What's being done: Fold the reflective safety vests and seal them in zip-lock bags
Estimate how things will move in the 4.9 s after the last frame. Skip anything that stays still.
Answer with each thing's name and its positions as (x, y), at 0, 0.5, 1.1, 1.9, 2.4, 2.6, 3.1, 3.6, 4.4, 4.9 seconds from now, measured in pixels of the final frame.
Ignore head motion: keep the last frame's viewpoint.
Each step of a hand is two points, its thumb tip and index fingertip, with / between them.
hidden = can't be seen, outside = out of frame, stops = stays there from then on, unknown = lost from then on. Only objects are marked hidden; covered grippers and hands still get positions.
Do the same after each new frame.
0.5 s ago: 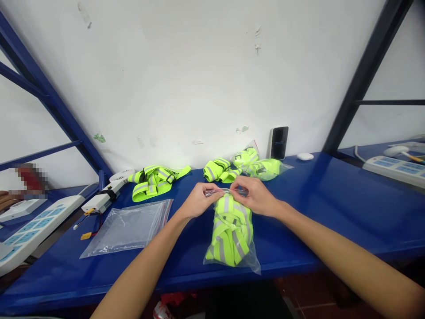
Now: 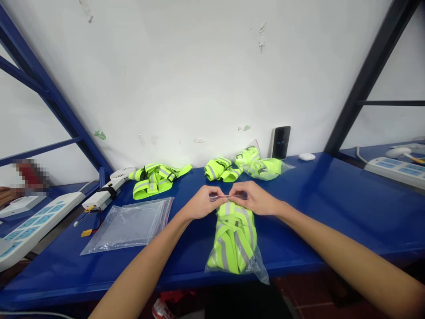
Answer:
reflective vest in zip-lock bag: (235, 237) (237, 243) (230, 236) (257, 157) stops
yellow reflective vest with black buckle: (157, 179) (157, 179) (157, 179) (157, 179) (157, 179) (157, 179) (155, 181) (157, 179) (192, 182) (187, 182)
stack of empty clear zip-lock bags: (131, 224) (131, 224) (131, 224) (131, 224) (131, 224) (131, 224) (131, 224) (131, 224) (126, 226) (118, 224)
left hand: (229, 200)/(225, 204) (225, 206)/(221, 210) (223, 201)/(208, 203) (219, 194)/(219, 199) (211, 188)/(211, 185) (189, 181)/(186, 174) (179, 185)/(178, 178) (176, 175)/(179, 168) (181, 171)/(183, 168) (164, 175)/(166, 179)
right hand: (230, 199)/(231, 203) (229, 206)/(234, 210) (228, 201)/(229, 206) (262, 160)/(272, 154) (252, 172)/(246, 173) (236, 193)/(230, 197) (233, 199)/(228, 202) (232, 201)/(229, 203) (233, 199)/(227, 198) (234, 199)/(228, 199)

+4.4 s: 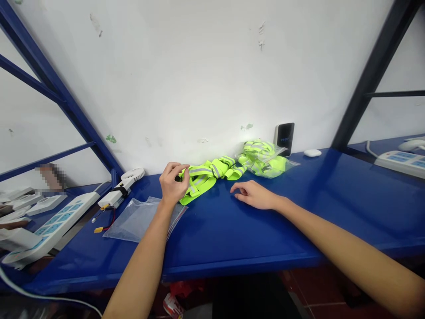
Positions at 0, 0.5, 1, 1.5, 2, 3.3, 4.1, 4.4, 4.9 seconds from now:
yellow reflective vest with black buckle: (196, 180) (193, 181) (193, 181) (218, 199) (220, 192) (229, 184) (219, 200) (233, 204) (274, 203)
left hand: (185, 170)/(188, 167) (170, 175)/(171, 179) (163, 163)/(166, 173) (215, 179)/(216, 190) (220, 184)/(218, 185) (222, 187)/(219, 187) (206, 175)/(213, 186) (224, 199)/(231, 201) (220, 183)/(227, 174)
right hand: (236, 196)/(231, 195) (237, 196)/(232, 196) (235, 187)/(230, 172) (227, 209)/(236, 207) (230, 190)/(234, 198) unknown

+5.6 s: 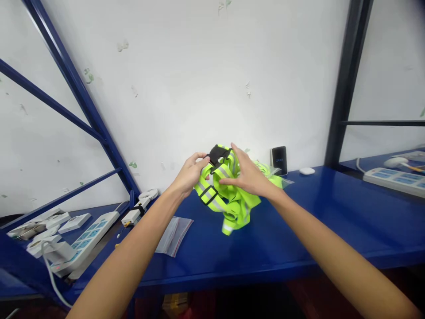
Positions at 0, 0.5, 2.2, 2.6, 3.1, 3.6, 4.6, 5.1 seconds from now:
yellow reflective vest with black buckle: (226, 190) (207, 228) (226, 228) (245, 223) (247, 226) (243, 225) (238, 223) (244, 227)
left hand: (214, 158)/(211, 160) (187, 172)/(195, 168) unknown
right hand: (218, 182)/(229, 143) (204, 215)/(195, 199) (212, 220)/(206, 199) (229, 210)/(224, 202) (230, 208)/(228, 200) (236, 209)/(230, 186) (227, 214)/(225, 184) (232, 222)/(226, 212)

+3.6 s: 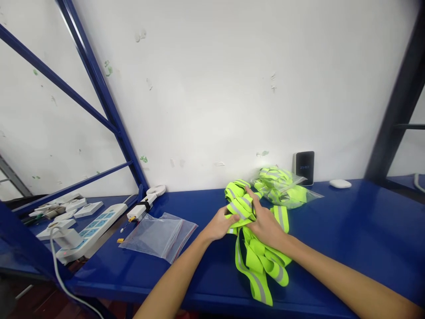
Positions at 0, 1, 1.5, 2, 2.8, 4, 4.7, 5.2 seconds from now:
yellow reflective vest with black buckle: (256, 241) (250, 239) (257, 244) (254, 240) (252, 237) (238, 235) (241, 233) (247, 224)
left hand: (242, 216)/(245, 210) (217, 193)/(227, 195) (218, 194)/(230, 208) (220, 196)/(232, 210) (242, 213)/(243, 203) (233, 201)/(231, 199) (235, 199)/(230, 196) (225, 194)/(230, 198)
right hand: (249, 220)/(243, 192) (237, 225)/(238, 190) (243, 235)/(237, 222) unknown

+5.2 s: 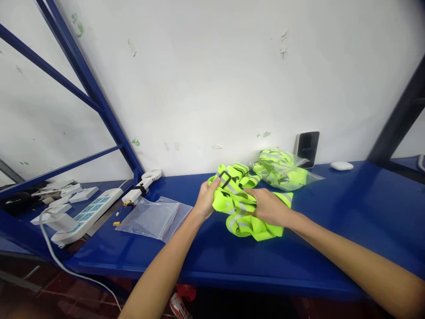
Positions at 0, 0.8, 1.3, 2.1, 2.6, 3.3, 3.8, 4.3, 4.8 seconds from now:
yellow reflective vest with black buckle: (244, 206) (245, 212) (249, 204) (245, 215) (240, 234) (249, 210) (233, 196) (236, 192) (230, 192)
left hand: (221, 177)/(227, 181) (218, 179)/(224, 186) (254, 217)/(240, 183) (228, 185)/(227, 177) (224, 184)/(243, 195) (248, 209)/(244, 185) (231, 192)/(228, 180) (234, 193)/(228, 185) (220, 183)/(217, 184)
right hand: (251, 209)/(240, 199) (244, 206)/(240, 196) (246, 202)/(248, 195) (243, 227)/(231, 185) (229, 239)/(222, 197) (242, 194)/(250, 189) (249, 182)/(244, 181) (242, 199)/(243, 191) (246, 195)/(246, 186)

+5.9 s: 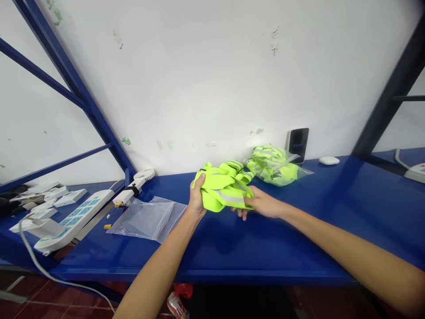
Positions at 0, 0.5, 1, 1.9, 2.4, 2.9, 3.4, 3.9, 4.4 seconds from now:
yellow reflective vest with black buckle: (221, 189) (217, 187) (237, 220) (240, 226) (233, 224) (231, 222) (234, 222) (240, 226) (230, 218)
left hand: (204, 172)/(212, 172) (202, 169)/(205, 171) (227, 194)/(237, 205) (252, 235)/(238, 234) (247, 239)/(225, 208) (242, 229)/(235, 207) (242, 234)/(239, 208) (242, 238)/(247, 214) (187, 212)/(186, 191)
right hand: (241, 202)/(234, 206) (233, 205)/(243, 206) (255, 213)/(252, 215) (255, 212)/(235, 207) (251, 216)/(234, 212) (252, 243)/(225, 234) (233, 232)/(213, 197) (243, 249)/(218, 220) (235, 229)/(223, 211)

